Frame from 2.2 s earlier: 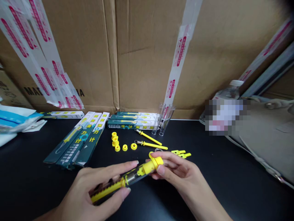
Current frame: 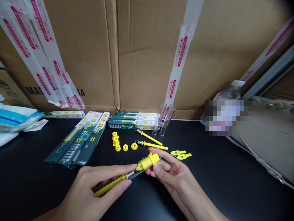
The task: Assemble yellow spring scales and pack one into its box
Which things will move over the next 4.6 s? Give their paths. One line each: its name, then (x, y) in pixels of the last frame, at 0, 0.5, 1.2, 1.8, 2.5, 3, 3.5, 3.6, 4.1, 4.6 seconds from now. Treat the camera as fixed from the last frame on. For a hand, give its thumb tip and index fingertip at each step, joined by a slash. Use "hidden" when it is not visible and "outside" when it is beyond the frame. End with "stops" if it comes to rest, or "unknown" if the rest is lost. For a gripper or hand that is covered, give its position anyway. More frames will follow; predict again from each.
yellow spring scale with clear tube: (123, 177) (123, 178) (123, 180) (119, 182) (121, 185) (122, 184) (123, 184) (122, 183) (123, 183) (125, 183)
left hand: (129, 180)/(137, 168) (130, 181)/(135, 170) (98, 201)/(129, 169) (66, 189)/(115, 173) (112, 194)/(125, 173) (82, 203)/(124, 171) (113, 176)/(129, 174) (112, 175)/(129, 173) (109, 182)/(124, 173) (107, 218)/(129, 171)
right hand: (152, 164)/(149, 150) (152, 165)/(158, 164) (156, 165)/(153, 158) (155, 164)/(149, 150) (154, 164)/(149, 157) (157, 166)/(160, 164) (155, 166)/(161, 169) (156, 165)/(154, 157) (156, 166)/(161, 171) (157, 162)/(150, 152)

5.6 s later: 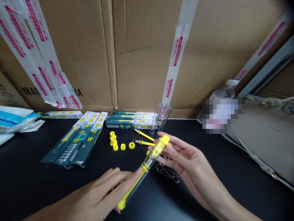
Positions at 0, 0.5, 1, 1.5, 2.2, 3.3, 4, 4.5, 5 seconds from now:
left hand: (104, 199)/(141, 176) (115, 188)/(140, 168) (119, 193)/(141, 169) (113, 186)/(141, 170) (109, 184)/(140, 172) (111, 187)/(140, 173) (111, 186)/(138, 177) (117, 193)/(138, 173) (110, 180)/(141, 168)
right hand: (166, 143)/(159, 133) (168, 143)/(161, 128) (170, 144)/(161, 134) (168, 144)/(162, 140) (167, 143)/(164, 140) (165, 147)/(159, 140) (167, 147)/(163, 143) (164, 145)/(160, 135) (165, 146)/(163, 145)

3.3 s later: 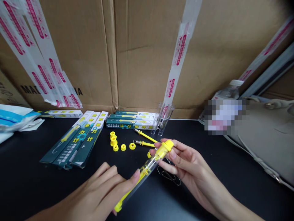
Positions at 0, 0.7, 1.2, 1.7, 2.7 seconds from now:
left hand: (111, 189)/(141, 176) (110, 189)/(139, 180) (116, 197)/(139, 176) (110, 183)/(142, 171) (108, 185)/(140, 172)
right hand: (167, 149)/(161, 142) (169, 150)/(165, 145) (167, 147)/(162, 136) (167, 147)/(165, 147) (173, 145)/(164, 136)

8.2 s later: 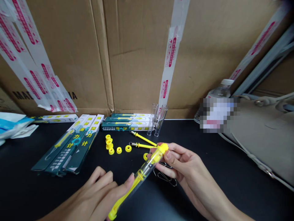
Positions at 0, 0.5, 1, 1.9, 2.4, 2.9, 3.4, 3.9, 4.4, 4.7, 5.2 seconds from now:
yellow spring scale with clear tube: (138, 179) (138, 180) (139, 168) (135, 170) (135, 173) (132, 173) (117, 174) (106, 174) (109, 177) (106, 176) (108, 171)
left hand: (102, 194)/(135, 178) (102, 193)/(135, 179) (111, 185)/(133, 165) (117, 186)/(131, 169) (115, 185)/(127, 173) (114, 185)/(126, 172) (118, 178)/(122, 167) (121, 174)/(123, 162) (126, 179)/(127, 168) (124, 175)/(129, 169) (124, 169)/(133, 162)
right hand: (162, 149)/(157, 148) (162, 150)/(161, 155) (167, 146)/(159, 141) (162, 150)/(153, 141) (162, 152)/(153, 145) (159, 152)/(150, 144) (143, 176)/(136, 164) (163, 153)/(159, 152) (166, 154)/(164, 157) (170, 150)/(170, 154) (164, 156)/(163, 153)

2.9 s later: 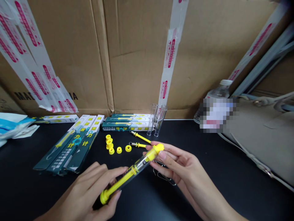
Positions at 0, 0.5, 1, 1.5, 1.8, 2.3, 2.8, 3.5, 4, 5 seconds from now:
yellow spring scale with clear tube: (132, 172) (117, 173) (107, 173) (110, 176) (106, 175) (109, 170) (107, 171) (109, 178) (106, 177) (108, 179)
metal wire handle loop: hidden (157, 157) (157, 157) (157, 158) (158, 157) (154, 156) (162, 150) (153, 155) (142, 172) (145, 174)
left hand: (114, 184)/(126, 171) (118, 177)/(122, 167) (121, 173)/(123, 161) (126, 178)/(127, 167) (124, 174)/(129, 169) (124, 168)/(133, 162) (128, 173)/(133, 165) (142, 187)/(133, 168) (136, 179)/(130, 174) (137, 183)/(131, 175)
right hand: (158, 151)/(150, 144) (143, 175)/(136, 163) (163, 153)/(159, 152) (166, 154)/(164, 157) (170, 150)/(170, 153) (163, 155)/(162, 153) (166, 149)/(165, 143) (156, 156)/(164, 151) (142, 165)/(138, 169) (138, 182)/(136, 175)

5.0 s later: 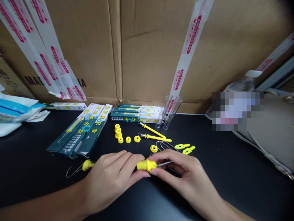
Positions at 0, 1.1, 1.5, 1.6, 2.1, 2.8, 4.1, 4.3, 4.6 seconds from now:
metal wire handle loop: (164, 164) (162, 161) (163, 158) (163, 157) (161, 159) (155, 168) stops
left hand: (150, 172)/(143, 164) (145, 167)/(149, 156) (145, 166)/(148, 159) (145, 166)/(147, 159) (146, 167)/(147, 158) (145, 167)/(144, 162) stops
right hand: (150, 171)/(147, 164) (148, 167)/(146, 160) (152, 160)/(150, 155) (155, 157)/(152, 154) (155, 158)/(153, 161) (152, 166)/(148, 169) (154, 163)/(149, 164) stops

